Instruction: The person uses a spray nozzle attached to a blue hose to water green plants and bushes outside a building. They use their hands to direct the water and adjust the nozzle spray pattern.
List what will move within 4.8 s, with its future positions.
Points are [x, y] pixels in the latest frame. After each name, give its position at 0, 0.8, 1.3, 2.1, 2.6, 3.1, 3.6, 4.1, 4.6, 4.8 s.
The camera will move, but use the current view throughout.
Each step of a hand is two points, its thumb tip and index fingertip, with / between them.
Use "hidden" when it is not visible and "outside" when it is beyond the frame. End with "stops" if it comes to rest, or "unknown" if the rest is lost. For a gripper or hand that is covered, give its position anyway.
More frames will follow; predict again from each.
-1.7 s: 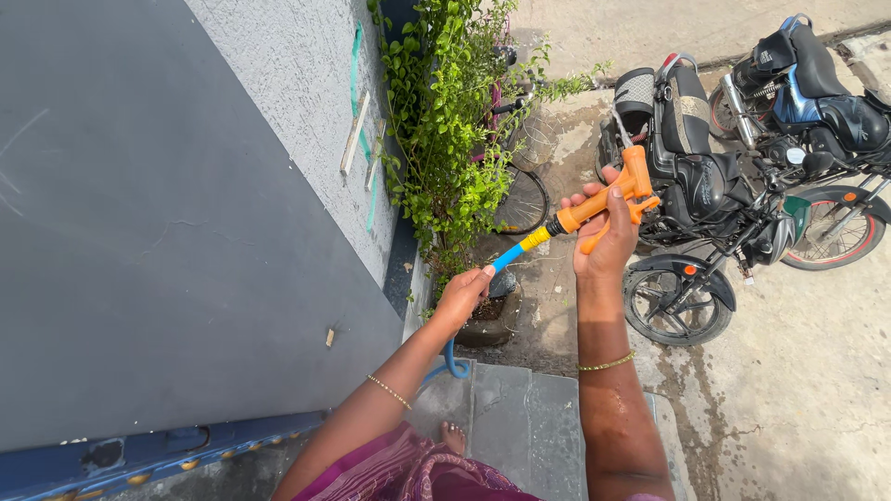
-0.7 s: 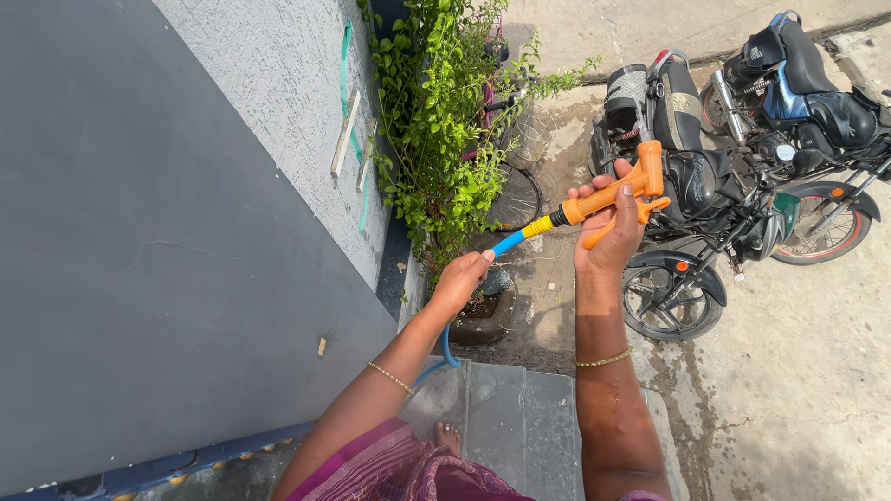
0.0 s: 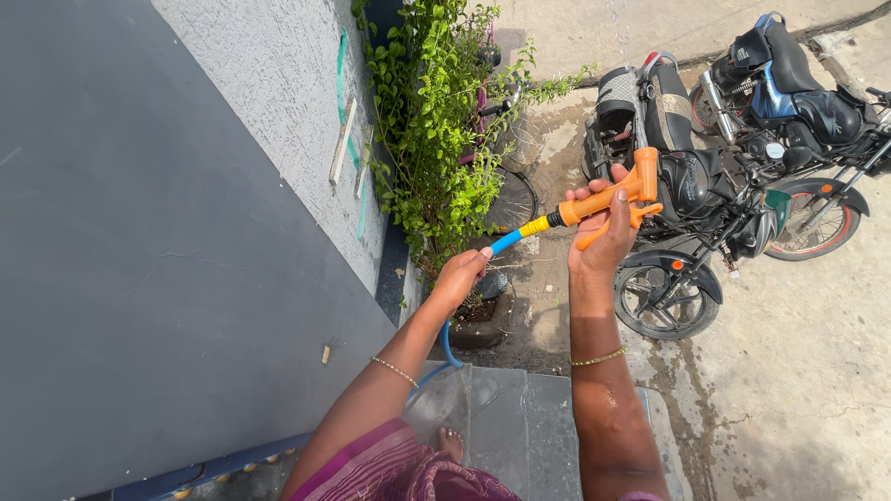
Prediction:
orange spray nozzle: [617, 196] [561, 246] [538, 313] [640, 366] [670, 397] [604, 393] [603, 437] [602, 467] [609, 495] outside
blue garden hose: [503, 244] [476, 317] [468, 395] [512, 403] [522, 424] [514, 469] outside outside outside outside
left hand: [487, 249]/[480, 276] [463, 325]/[457, 356] [454, 403]/[452, 435] [494, 396]/[489, 421] [502, 414]/[495, 440] [498, 469]/outside outside outside outside outside
right hand: [624, 191]/[621, 169] [574, 235]/[559, 220] [541, 304]/[528, 289] [657, 372]/[641, 328] [692, 411]/[670, 357] [627, 393]/[600, 360] [614, 426]/[598, 406] [613, 454]/[597, 437] [620, 482]/[605, 469] [627, 488]/[611, 475]

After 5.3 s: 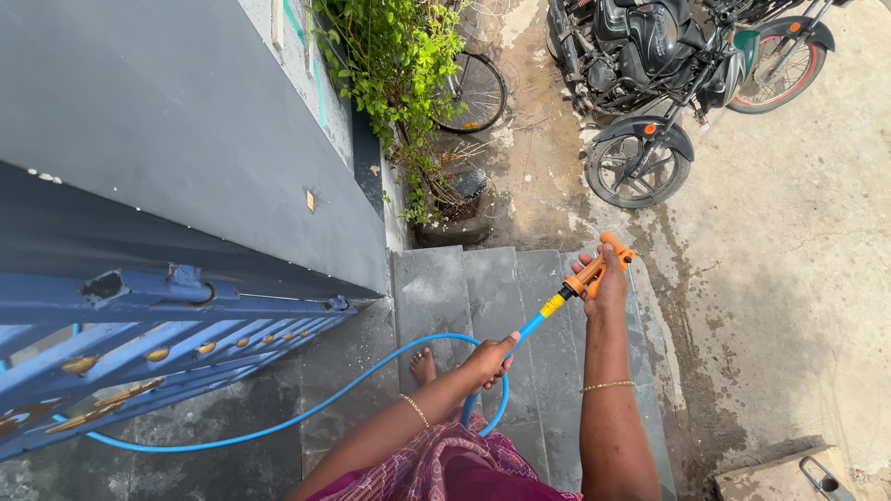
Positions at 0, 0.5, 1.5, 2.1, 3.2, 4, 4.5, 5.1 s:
orange spray nozzle: [599, 264] [536, 204] [492, 48] outside [551, 13] [520, 113] [513, 176] [536, 199]
blue garden hose: [529, 327] [472, 281] [429, 153] [467, 89] [469, 118] [458, 209] [455, 264] [469, 281]
left hand: [516, 334]/[504, 365] [460, 291]/[457, 322] [421, 171]/[429, 199] [456, 108]/[461, 136] [458, 133]/[462, 164] [446, 219]/[449, 253] [445, 273]/[443, 307] [458, 290]/[457, 322]
right hand: [608, 248]/[598, 248] [539, 189]/[533, 185] [496, 34]/[490, 13] outside outside [535, 93]/[513, 94] [521, 154]/[507, 157] [553, 183]/[533, 179]

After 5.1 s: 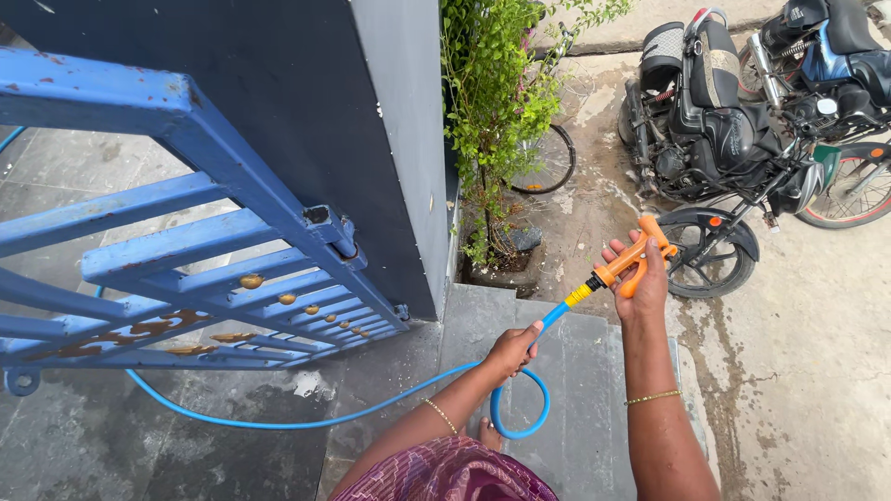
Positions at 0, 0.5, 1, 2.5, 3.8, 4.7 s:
orange spray nozzle: [633, 253] [674, 307] [675, 334] [678, 376] [617, 202] [655, 60]
blue garden hose: [551, 317] [585, 350] [592, 376] [596, 408] [540, 265] [551, 143]
left hand: [538, 323]/[530, 354] [570, 354]/[556, 383] [581, 381]/[566, 410] [583, 410]/[564, 438] [527, 270]/[521, 299] [543, 161]/[535, 182]
right hand: [655, 242]/[632, 234] [696, 297]/[671, 290] [698, 326]/[673, 318] [702, 370]/[676, 361] [637, 187]/[615, 185] [684, 47]/[655, 41]

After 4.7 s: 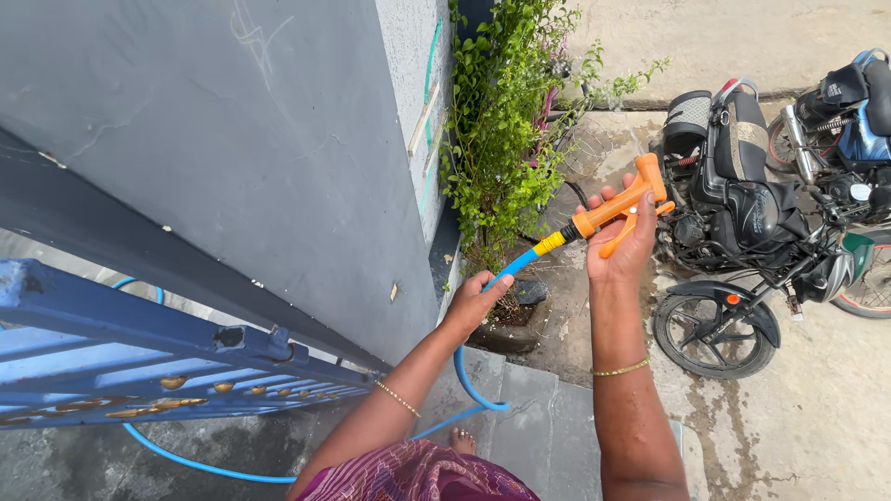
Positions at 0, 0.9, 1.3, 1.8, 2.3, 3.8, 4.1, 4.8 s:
orange spray nozzle: [625, 200] [688, 148] [676, 131] [686, 129] [665, 148] [609, 264] [605, 288] [596, 286]
blue garden hose: [514, 266] [543, 200] [541, 190] [547, 180] [541, 202] [529, 320] [528, 335] [520, 335]
left hand: [507, 280]/[498, 298] [535, 214]/[526, 225] [533, 204]/[524, 219] [540, 194]/[531, 208] [534, 215]/[522, 232] [520, 329]/[504, 354] [518, 344]/[502, 368] [513, 346]/[496, 370]
right hand: [654, 196]/[629, 178] [717, 156]/[699, 124] [705, 136]/[684, 109] [713, 135]/[697, 106] [694, 150]/[673, 126] [633, 259]/[608, 251] [626, 279]/[603, 273] [615, 277]/[594, 272]

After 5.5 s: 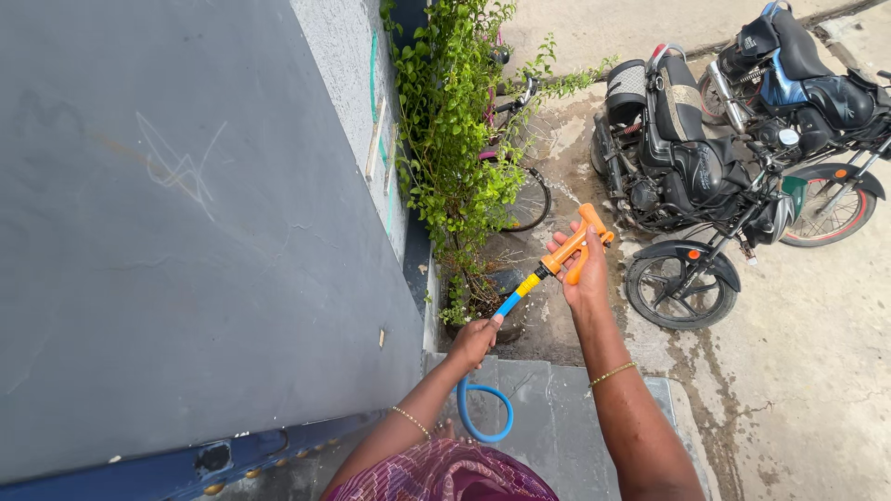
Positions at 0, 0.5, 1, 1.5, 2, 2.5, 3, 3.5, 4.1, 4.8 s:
orange spray nozzle: [578, 239] [591, 207] [620, 179] [649, 160] [655, 172] [666, 172] [668, 155] [674, 150] [672, 149] [665, 151]
blue garden hose: [507, 305] [513, 274] [529, 243] [547, 221] [557, 226] [564, 224] [563, 208] [565, 200] stops
left hand: [499, 317]/[488, 345] [503, 285]/[494, 312] [518, 255]/[508, 281] [535, 235]/[521, 260] [546, 240]/[530, 264] [555, 237]/[538, 260] [553, 221]/[537, 244] [554, 213]/[538, 235] [549, 208]/[536, 231] [551, 207]/[535, 229]
right hand: [595, 229]/[572, 224] [612, 197]/[590, 189] [645, 173]/[620, 160] [677, 159]/[652, 140] [684, 167]/[657, 153] [695, 169]/[667, 152] [697, 153]/[669, 133] [703, 149]/[677, 128] [700, 150]/[676, 127] [693, 149]/[670, 131]

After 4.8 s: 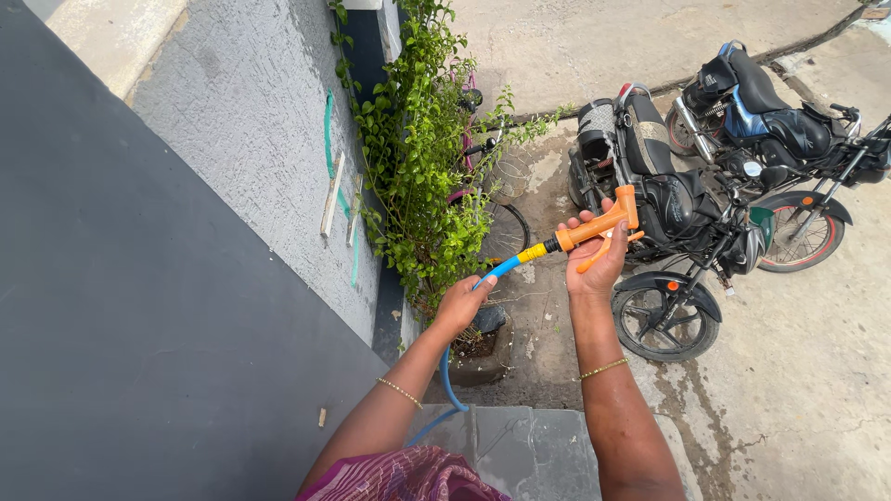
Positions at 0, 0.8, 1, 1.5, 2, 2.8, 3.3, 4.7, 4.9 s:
orange spray nozzle: [603, 224] [603, 208] [601, 211] [568, 232] [543, 272] [531, 403] [559, 466] outside outside
blue garden hose: [501, 269] [499, 250] [500, 253] [486, 289] [466, 339] [452, 479] outside outside outside
left hand: [494, 279]/[480, 302] [491, 261]/[479, 282] [491, 265]/[481, 285] [479, 302]/[472, 324] [460, 351]/[458, 375] [443, 488]/outside outside outside outside
right hand: [629, 224]/[608, 202] [625, 210]/[607, 189] [622, 212]/[604, 193] [591, 229]/[569, 214] [565, 269]/[542, 253] [551, 403]/[530, 380] [581, 464]/[555, 441] outside outside

